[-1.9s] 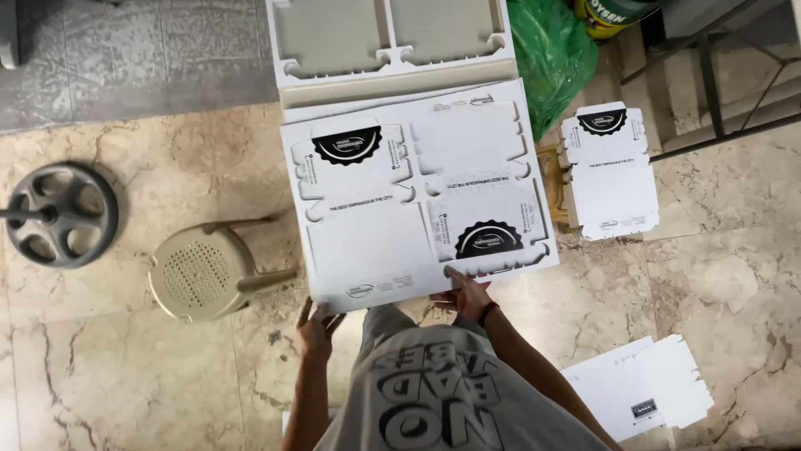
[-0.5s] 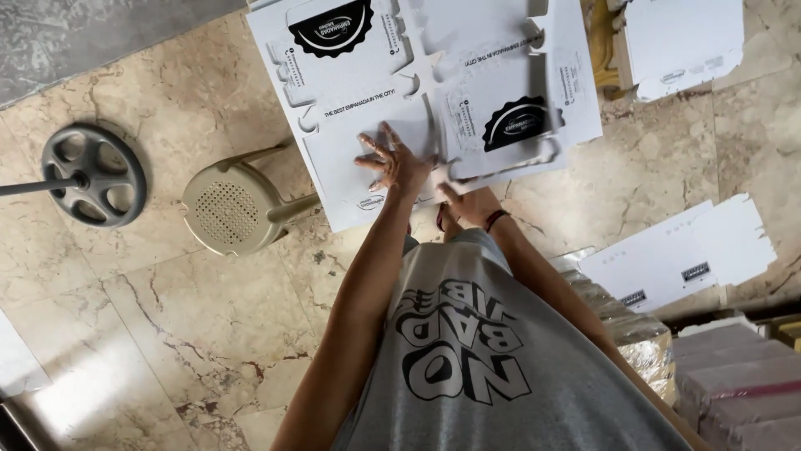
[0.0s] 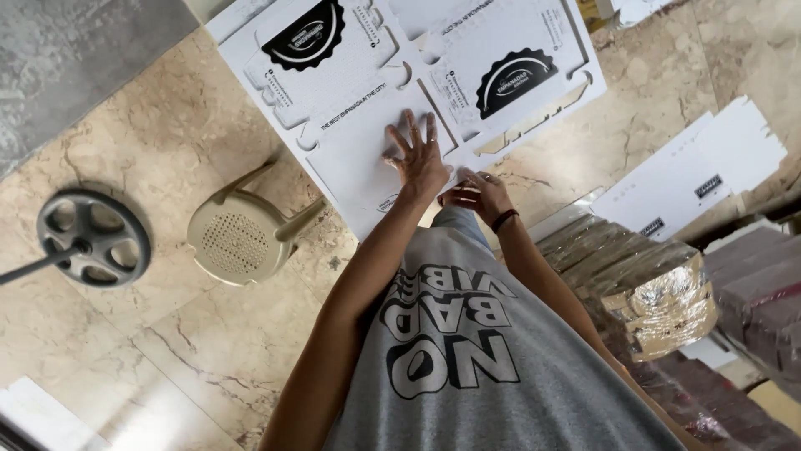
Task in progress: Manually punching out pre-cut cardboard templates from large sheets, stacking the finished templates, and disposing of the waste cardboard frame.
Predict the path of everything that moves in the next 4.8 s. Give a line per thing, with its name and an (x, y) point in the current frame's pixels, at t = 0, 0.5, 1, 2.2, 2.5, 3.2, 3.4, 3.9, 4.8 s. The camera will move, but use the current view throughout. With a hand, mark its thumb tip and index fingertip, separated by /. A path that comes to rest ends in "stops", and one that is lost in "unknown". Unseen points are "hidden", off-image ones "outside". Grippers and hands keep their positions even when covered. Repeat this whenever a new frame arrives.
white die-cut cardboard frame: (411, 63) (409, 63) (408, 63) (409, 74) (407, 92) (405, 94) (412, 89) (413, 89) (411, 66)
left hand: (449, 169)/(429, 117) (443, 171)/(431, 115) (440, 173)/(429, 116) (360, 200)/(397, 164) (355, 203)/(392, 171) (346, 192)/(389, 164) (345, 199)/(390, 167) (343, 183)/(391, 162) (327, 187)/(287, 168)
right hand: (461, 167)/(467, 183) (450, 168)/(456, 192) (447, 169)/(446, 177) (370, 218)/(376, 219) (374, 228)/(381, 233) (344, 230)/(355, 253) (348, 227)/(354, 232) (343, 228)/(334, 254) (569, 94)/(602, 78)

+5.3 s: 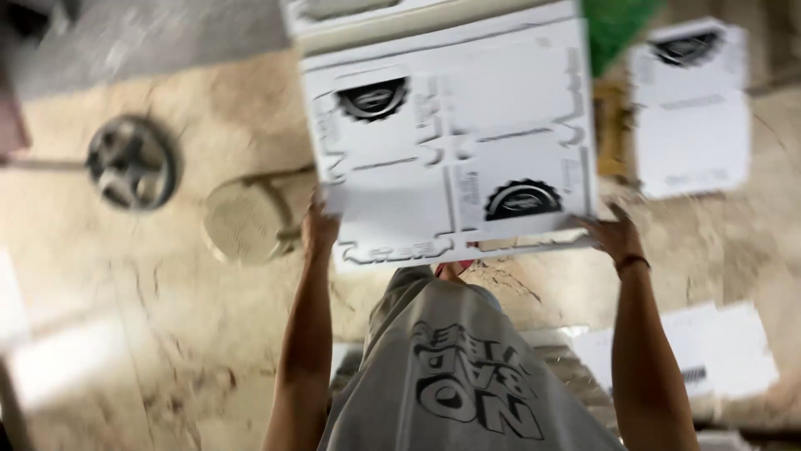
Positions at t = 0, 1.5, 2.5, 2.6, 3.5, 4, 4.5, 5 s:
left hand: (336, 217)/(313, 191) (326, 191)/(329, 176) (308, 177)/(314, 150) (321, 186)/(328, 158) (303, 179)/(316, 150) (316, 189)/(324, 158) (318, 192)/(324, 164) (320, 189)/(327, 155)
right hand: (612, 206)/(588, 216) (595, 144)/(584, 121) (638, 97)/(613, 74) (629, 109)/(609, 83) (618, 119)/(597, 93) (614, 138)/(584, 111) (577, 153)/(575, 113) (581, 228)/(607, 215)

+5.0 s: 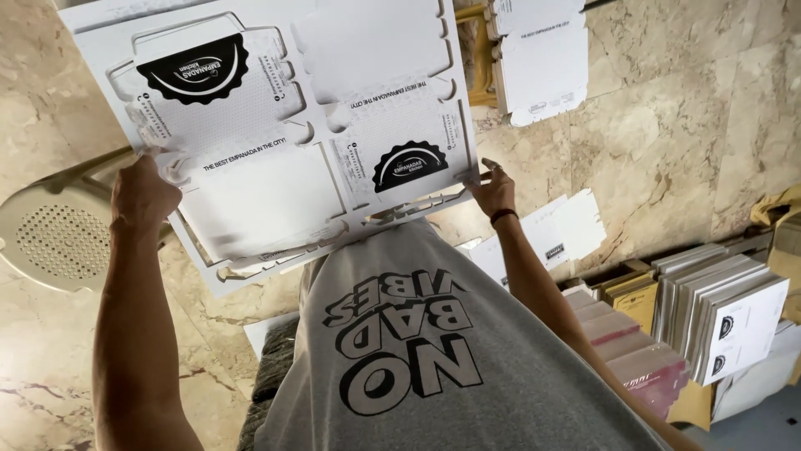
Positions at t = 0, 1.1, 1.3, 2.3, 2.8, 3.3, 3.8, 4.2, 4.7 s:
white die-cut cardboard frame: (318, 123) (317, 119) (316, 119) (315, 120) (325, 117) (336, 117) (321, 115) (332, 115) (317, 113)
left hand: (157, 195)/(152, 147) (155, 197)/(152, 148) (153, 199)/(150, 148) (433, 215)/(451, 192) (449, 210)/(439, 190) (471, 207)/(458, 200) (441, 213)/(429, 193) (445, 221)/(437, 202) (445, 221)/(442, 189)
right hand: (463, 179)/(484, 160) (482, 178)/(490, 164) (483, 179)/(484, 165) (477, 172)/(484, 157) (493, 177)/(477, 164) (475, 194)/(475, 174) (474, 188)/(466, 176) (517, 160)/(519, 152) (450, 76)/(453, 14)

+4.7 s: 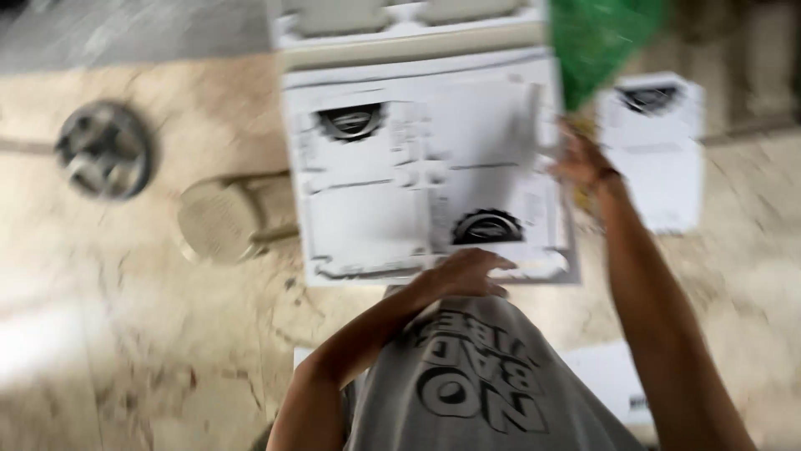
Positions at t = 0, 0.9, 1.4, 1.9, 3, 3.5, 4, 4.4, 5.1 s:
white die-cut cardboard frame: (423, 173) (426, 179) (425, 179) (418, 165) (414, 92) outside outside outside outside
left hand: (506, 289)/(511, 261) (305, 201)/(309, 177) (279, 195)/(300, 168) (241, 172)/(271, 132) (237, 98)/(256, 56) outside outside outside (309, 176)/(271, 168)
right hand: (541, 170)/(555, 125) (564, 184)/(543, 156) (563, 177)/(555, 159) (602, 150)/(588, 119) (598, 62)/(575, 29) outside outside outside (557, 201)/(578, 189)

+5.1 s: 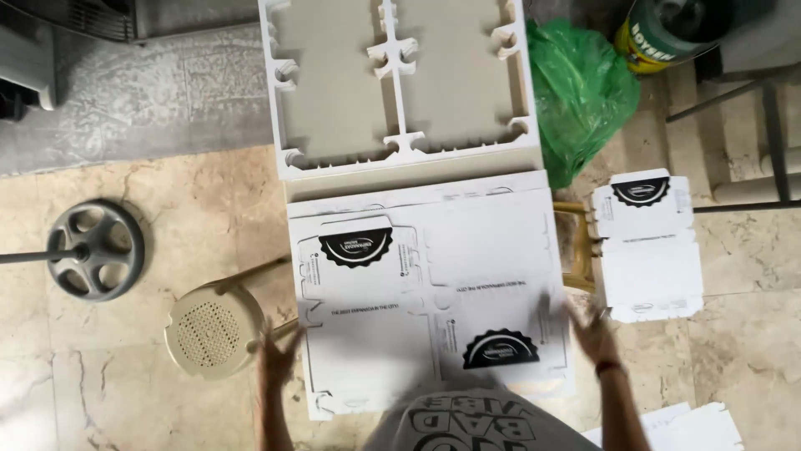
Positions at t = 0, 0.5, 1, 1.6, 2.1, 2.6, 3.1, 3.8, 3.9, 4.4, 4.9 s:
thin white cardboard trim: (428, 298) (429, 289) (425, 320) (484, 305) outside outside outside outside outside outside outside
left hand: (310, 314)/(270, 302) (347, 385)/(316, 367) (380, 384)/(369, 392) (393, 427)/(366, 379) outside outside outside outside outside outside outside
right hand: (565, 305)/(583, 288) (568, 358)/(572, 352) (479, 358)/(479, 336) (496, 381)/(493, 387) outside outside outside outside outside outside outside

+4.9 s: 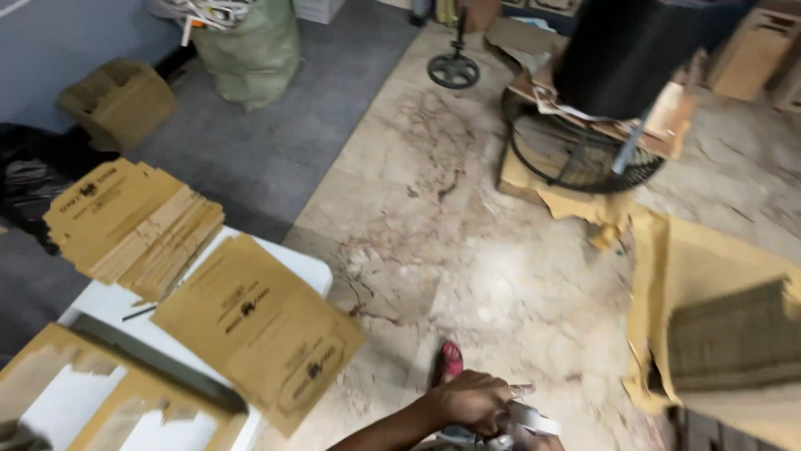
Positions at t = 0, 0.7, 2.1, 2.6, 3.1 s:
thin white cardboard trim: (519, 423) (436, 93) outside (237, 2) (235, 5)
left hand: (504, 419)/(531, 384) (359, 118)/(387, 124) outside (241, 26)/(243, 31) (225, 31)/(228, 30)
right hand: (507, 418)/(506, 405) (435, 119)/(438, 106) outside outside outside

